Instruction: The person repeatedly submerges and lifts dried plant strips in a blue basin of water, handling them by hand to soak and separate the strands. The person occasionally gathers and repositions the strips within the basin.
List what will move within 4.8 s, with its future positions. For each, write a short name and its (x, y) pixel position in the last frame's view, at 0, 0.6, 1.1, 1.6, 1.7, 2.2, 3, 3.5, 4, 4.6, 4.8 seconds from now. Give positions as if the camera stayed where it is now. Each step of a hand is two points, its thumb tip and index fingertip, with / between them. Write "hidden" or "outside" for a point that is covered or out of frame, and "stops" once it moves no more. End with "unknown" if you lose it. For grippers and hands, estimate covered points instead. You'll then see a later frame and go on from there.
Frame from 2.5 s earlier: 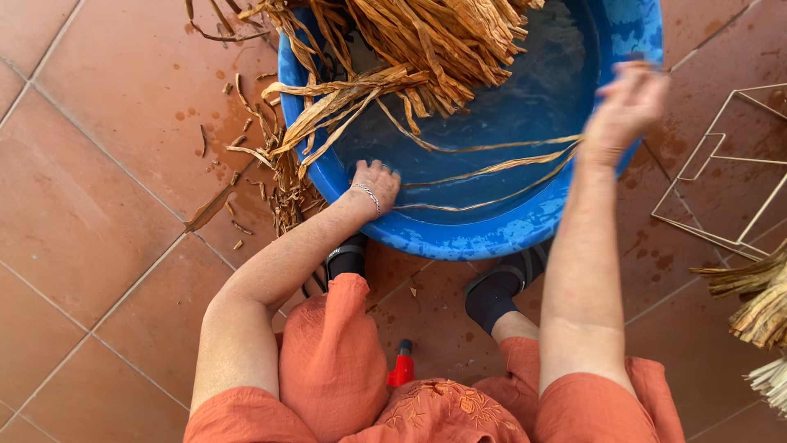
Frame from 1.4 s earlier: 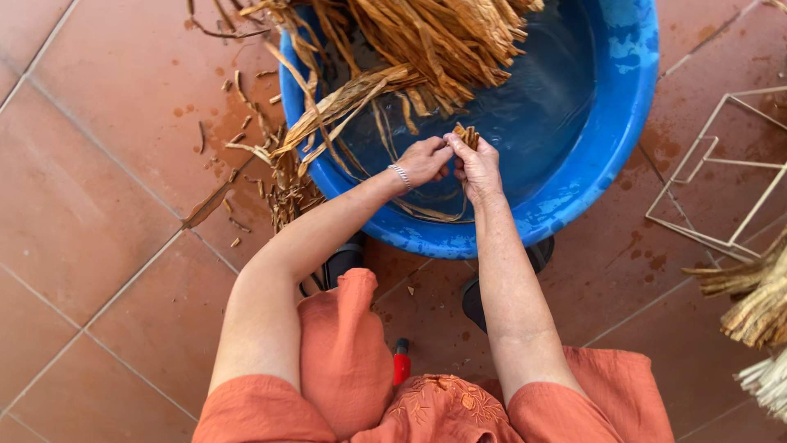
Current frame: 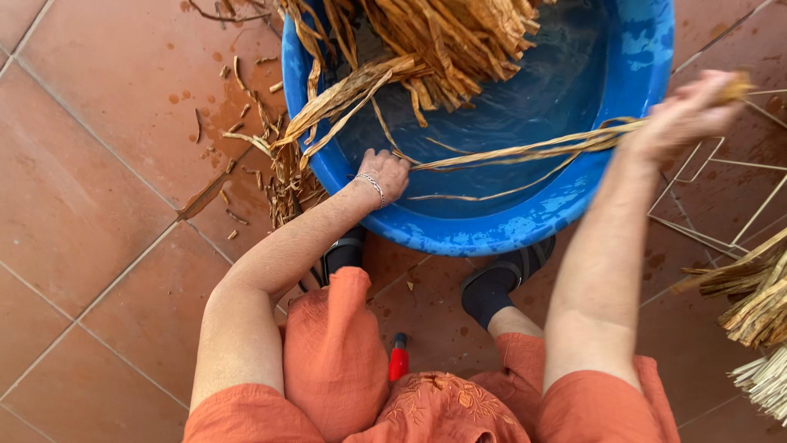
handful of long dried plant strips: (578, 143) (475, 183) (466, 158) (491, 166) (474, 178) (487, 154) (557, 143) (502, 176) (457, 162) (453, 169) (452, 170)
left hand: (406, 180)/(402, 172) (383, 89)/(383, 85) (449, 137)/(450, 138) (441, 163)/(443, 174) (442, 152)/(445, 163) (447, 172)/(445, 178) (400, 170)/(401, 165) (380, 88)/(381, 75) (418, 128)/(422, 121) (438, 130)/(435, 135) (438, 131)/(438, 137)
right hand: (730, 60)/(709, 64) (463, 115)/(463, 122) (458, 113)/(464, 113) (518, 101)/(505, 108) (480, 107)/(475, 112) (543, 94)/(525, 100) (678, 58)/(654, 64) (486, 124)/(496, 116) (464, 104)/(450, 106) (447, 121)/(438, 119) (444, 124)/(435, 119)

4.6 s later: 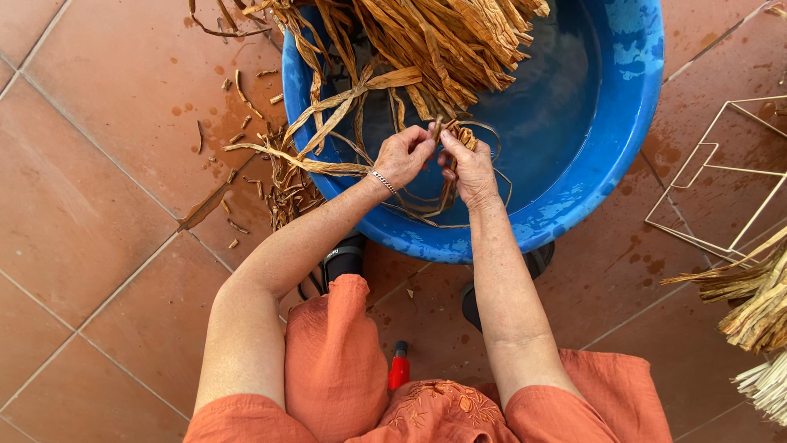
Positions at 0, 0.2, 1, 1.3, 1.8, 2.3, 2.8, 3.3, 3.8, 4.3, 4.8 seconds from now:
handful of long dried plant strips: (450, 178) (450, 179) (459, 166) (482, 158) (541, 157) (490, 179) (486, 195) (444, 167) (440, 159) (454, 167) (493, 174)
left hand: (435, 141)/(432, 146) (435, 141)/(436, 147) (450, 174)/(440, 176) (448, 185)/(438, 186) (413, 200)/(406, 197) (393, 161)/(397, 148) (392, 103)/(383, 90) (420, 137)/(431, 142) (430, 144)/(435, 153) (453, 161)/(445, 167) (464, 192)/(461, 198)
right hand: (444, 132)/(435, 129) (441, 134)/(432, 130) (503, 118)/(489, 123) (587, 92)/(565, 95) (710, 74)/(678, 79) (513, 105)/(517, 103) (488, 123)/(497, 111) (447, 123)/(441, 123) (444, 127)/(438, 127) (461, 118)/(448, 124) (592, 83)/(577, 86)

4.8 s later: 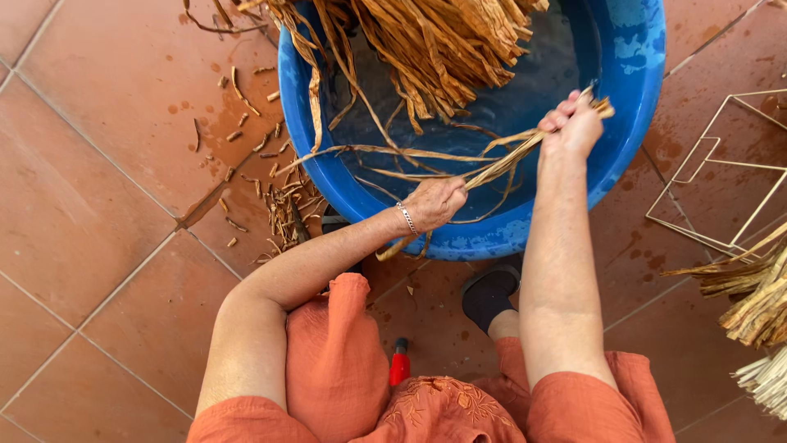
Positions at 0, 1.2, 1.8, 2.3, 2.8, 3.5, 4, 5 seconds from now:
handful of long dried plant strips: (492, 170) (509, 173) (445, 165) (435, 203) (470, 190) (468, 178) (580, 166) (577, 122)
smaller tied bundle of dried plant strips: (406, 43) (406, 43) (406, 43) (406, 43) (367, 57) (321, 74) (328, 62) (330, 79)
left hand: (463, 188)/(460, 195) (359, 122)/(359, 109) (413, 128)/(409, 125) (384, 55)/(396, 48) unknown
right hand: (592, 77)/(576, 81) (451, 156)/(458, 143) (420, 143)/(425, 122) (410, 177)/(410, 171) (466, 132)/(463, 133) (511, 114)/(513, 117) (686, 95)/(684, 104) (680, 30)/(648, 57)

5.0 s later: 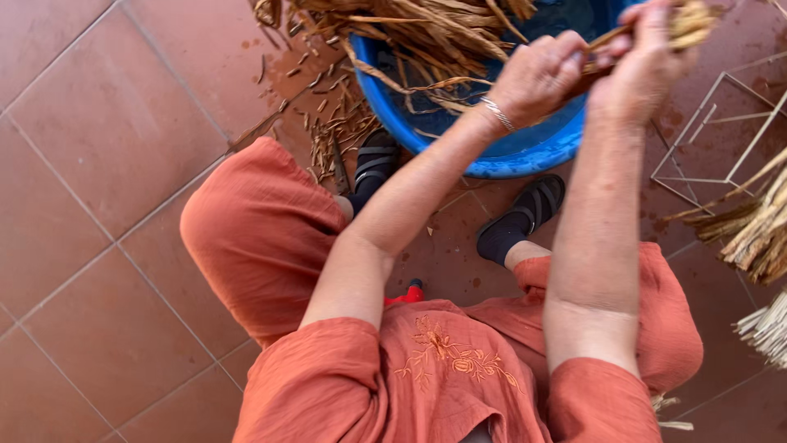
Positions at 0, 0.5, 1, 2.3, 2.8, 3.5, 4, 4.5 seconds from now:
handful of long dried plant strips: (590, 64) (615, 67) (632, 85) (543, 142) (549, 130) (525, 133) (524, 127) (554, 98)
left hand: (601, 42)/(598, 39) (552, 87)/(552, 89) (460, 140)/(459, 139) (390, 74)/(410, 20) (464, 110)/(478, 87) (513, 90)/(512, 91) (527, 91)/(520, 107) (538, 99)/(538, 116)

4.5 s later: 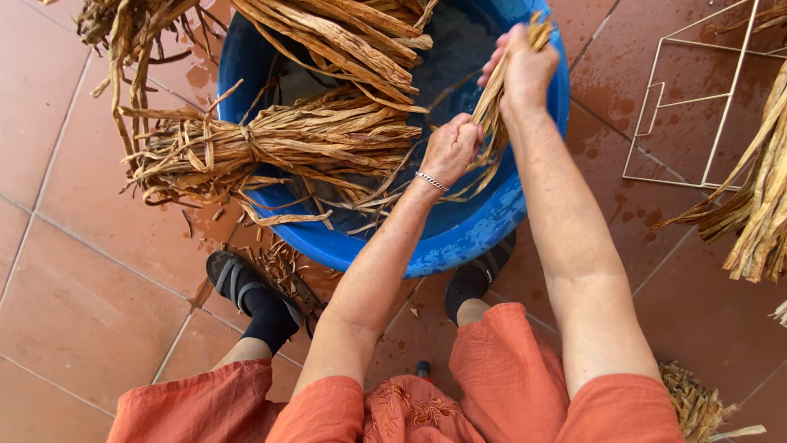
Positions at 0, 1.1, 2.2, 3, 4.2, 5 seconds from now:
handful of long dried plant strips: (489, 117) (573, 91) (475, 155) (510, 162) (494, 171) (488, 174)
left hand: (472, 127)/(480, 142) (386, 223)/(386, 218) (378, 154)/(373, 116) (488, 127)/(494, 124) (444, 126)/(448, 131) (444, 133)/(443, 130)
right hand: (523, 18)/(508, 35) outside (462, 105)/(467, 110) (504, 98)/(506, 94) (463, 136)/(466, 116) (457, 152)/(459, 131)

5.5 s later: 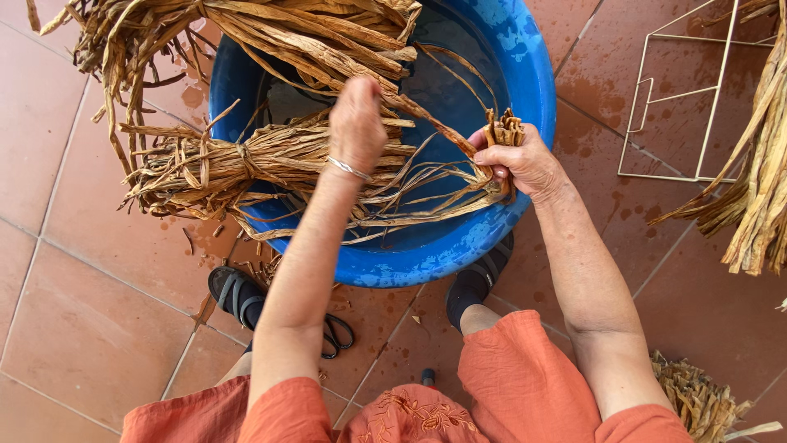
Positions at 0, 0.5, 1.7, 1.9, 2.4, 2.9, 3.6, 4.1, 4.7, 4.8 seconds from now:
handful of long dried plant strips: (494, 182) (497, 176) (472, 153) (485, 143) (527, 117) (486, 162) (442, 168) (520, 144) (478, 156) (477, 153)
left hand: (373, 90)/(376, 91) (168, 15)/outside (453, 137)/(462, 151) (457, 166)/(463, 182) (410, 225)/(408, 227) (370, 186)/(370, 181) (391, 148)/(388, 147) (338, 167)/(325, 118) (469, 125)/(468, 128) (466, 129)/(464, 133)
right hand: (476, 156)/(471, 143) (488, 147)/(488, 129) (476, 87)/(465, 98) (542, 41)/(528, 52) (642, 0)/(625, 25) (447, 174)/(440, 163) (430, 129)/(422, 123) (596, 62)/(587, 69) (473, 106)/(458, 106) (471, 102)/(457, 105)

